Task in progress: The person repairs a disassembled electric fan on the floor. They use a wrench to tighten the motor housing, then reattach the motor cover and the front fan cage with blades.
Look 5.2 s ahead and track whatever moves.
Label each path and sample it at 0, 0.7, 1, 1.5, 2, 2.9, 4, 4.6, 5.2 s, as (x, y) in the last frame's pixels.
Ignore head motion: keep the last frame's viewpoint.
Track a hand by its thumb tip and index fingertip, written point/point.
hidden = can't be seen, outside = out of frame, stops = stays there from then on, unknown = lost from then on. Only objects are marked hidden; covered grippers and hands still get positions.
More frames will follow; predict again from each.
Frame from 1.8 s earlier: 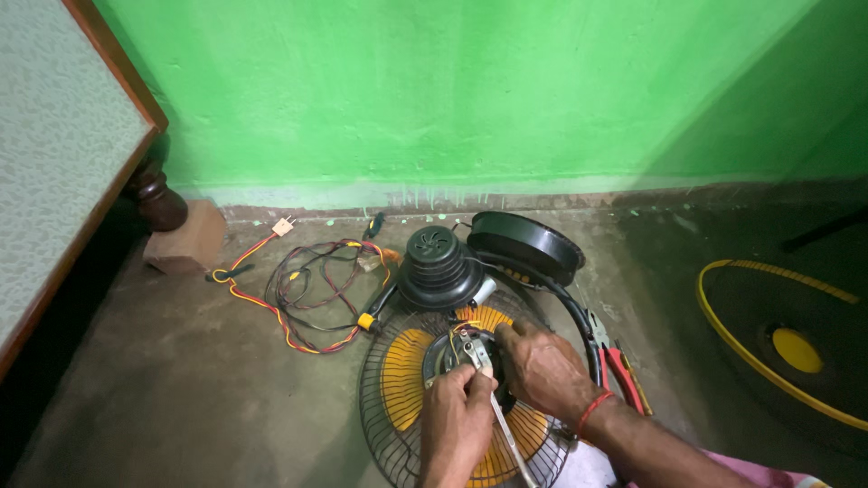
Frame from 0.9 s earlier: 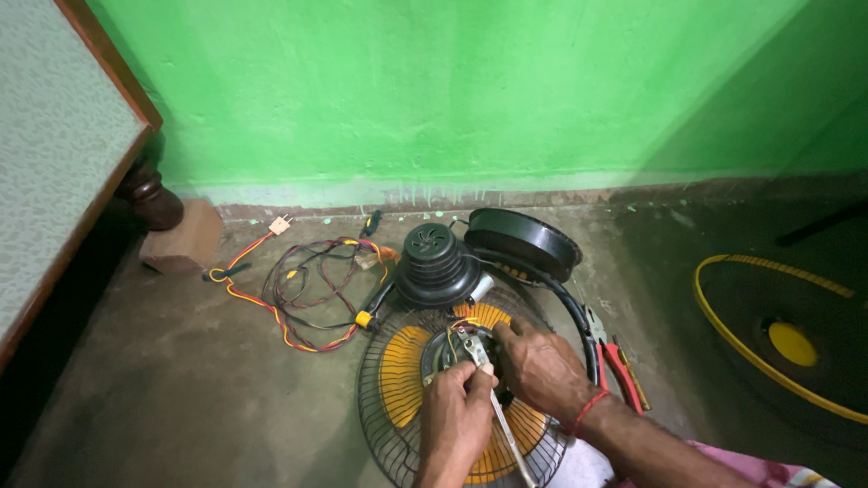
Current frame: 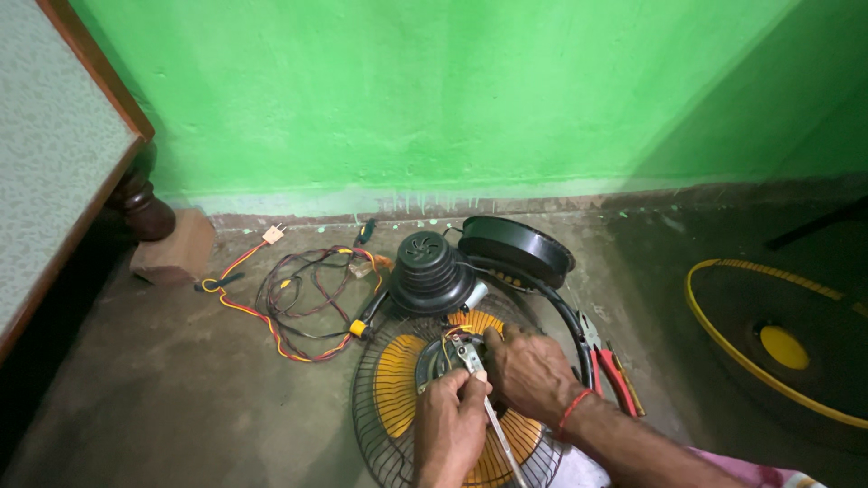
silver wrench: (494, 422) (497, 424) (497, 425) (495, 427) (496, 425) (542, 378) (522, 437) (616, 421) (596, 426)
black fan with wire cage and yellow blades: (456, 388) (456, 388) (456, 388) (456, 388) (456, 388) (467, 382) (478, 385) (474, 383) (460, 384)
left hand: (480, 376)/(486, 389) (482, 373)/(486, 387) (481, 374)/(487, 391) (480, 376)/(485, 393) (481, 373)/(485, 389) (484, 385)/(486, 372) (523, 436)/(525, 433) (533, 487)/(518, 420) (481, 471)/(481, 430)
right hand: (496, 366)/(499, 342) (500, 369)/(502, 345) (504, 363)/(501, 344) (498, 364)/(500, 342) (495, 368)/(501, 348) (526, 391)/(511, 382) (528, 456)/(524, 445) (620, 415)/(621, 412) (603, 423)/(604, 416)

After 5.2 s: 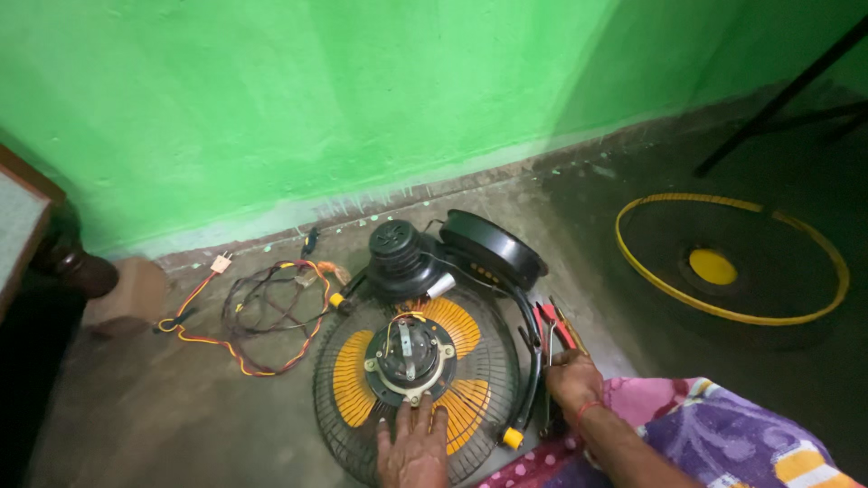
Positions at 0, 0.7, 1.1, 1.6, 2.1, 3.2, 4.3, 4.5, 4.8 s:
left hand: (442, 440)/(438, 403) (437, 468)/(432, 409) (442, 459)/(434, 408) (494, 438)/(488, 418) (514, 412)/(504, 406) (510, 407)/(496, 399) (425, 352)/(412, 330) (415, 345)/(404, 323) (413, 352)/(401, 333)
right hand: (551, 370)/(554, 363) (549, 363)/(556, 354) (546, 357)/(537, 371) (546, 364)/(506, 384) (532, 380)/(509, 390) (467, 358)/(426, 374) (465, 352)/(416, 371) (469, 351)/(420, 370) (481, 348)/(430, 365)

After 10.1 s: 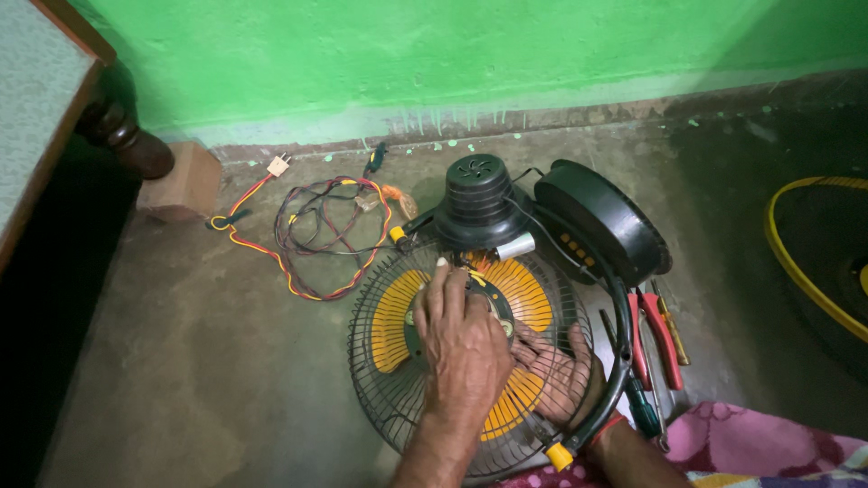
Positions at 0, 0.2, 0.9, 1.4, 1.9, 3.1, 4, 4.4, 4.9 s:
left hand: (485, 316)/(475, 300) (490, 314)/(478, 290) (490, 318)/(476, 296) (488, 318)/(493, 298) (487, 325)/(478, 295) (498, 327)/(485, 302) stops
right hand: (575, 319)/(505, 324) (574, 318)/(506, 323) (575, 320)/(508, 326) (573, 322)/(508, 327) (575, 318)/(506, 324) (575, 321)/(508, 324) (590, 328)/(522, 328) (611, 349)/(559, 341) (629, 355)/(581, 358)

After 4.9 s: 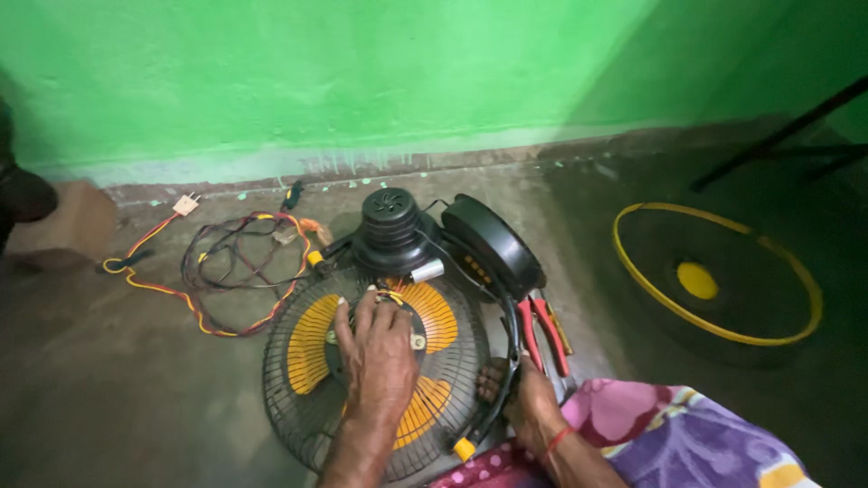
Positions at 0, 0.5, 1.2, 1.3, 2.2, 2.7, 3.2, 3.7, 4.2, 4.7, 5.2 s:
silver wrench: (547, 371) (552, 366) (561, 341) (561, 324) (445, 345) (441, 338) (434, 362) (439, 349) (439, 358) (429, 373) (445, 342)
left hand: (404, 332)/(405, 313) (418, 369)/(416, 340) (386, 383)/(376, 339) (393, 382)/(380, 336) (404, 384)/(381, 333) (404, 387)/(384, 330) (403, 386)/(391, 336) stops
right hand: (526, 354)/(490, 363) (542, 354)/(549, 348) (557, 347)/(558, 348) (562, 341)/(560, 343) (451, 349)/(447, 333) (452, 341)/(440, 324) (439, 369)/(438, 349) (452, 362)/(433, 332) (447, 370)/(433, 337) (431, 384)/(428, 356) (452, 346)/(445, 341)

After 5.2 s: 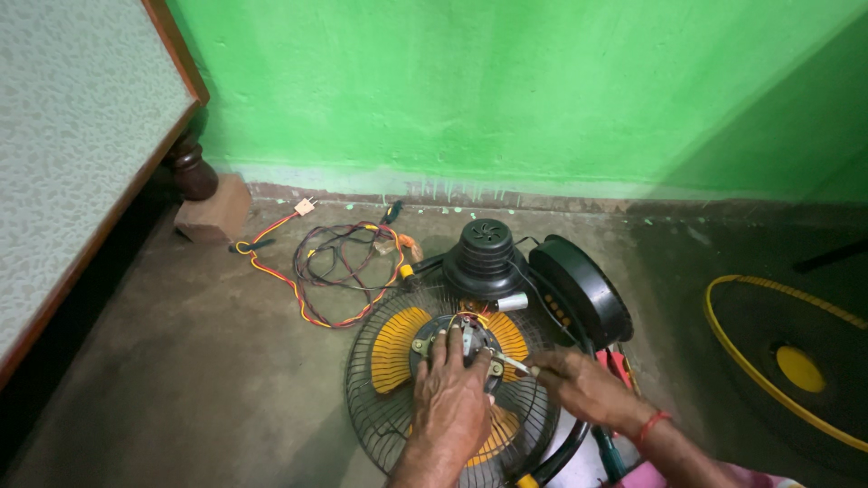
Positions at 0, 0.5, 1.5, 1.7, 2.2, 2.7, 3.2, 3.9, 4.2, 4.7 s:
silver wrench: (529, 370) (513, 396) (518, 390) (523, 383) (518, 387) (524, 380) (508, 397) (526, 380) (510, 396) (526, 375)
right hand: (535, 375)/(524, 370) (516, 399)/(513, 383) (521, 410)/(515, 376) (528, 396)/(521, 370) (522, 409)/(513, 376) (528, 385)/(520, 364) (509, 414)/(511, 385) (532, 390)/(526, 369) (510, 407)/(512, 386) (529, 379)/(530, 368)

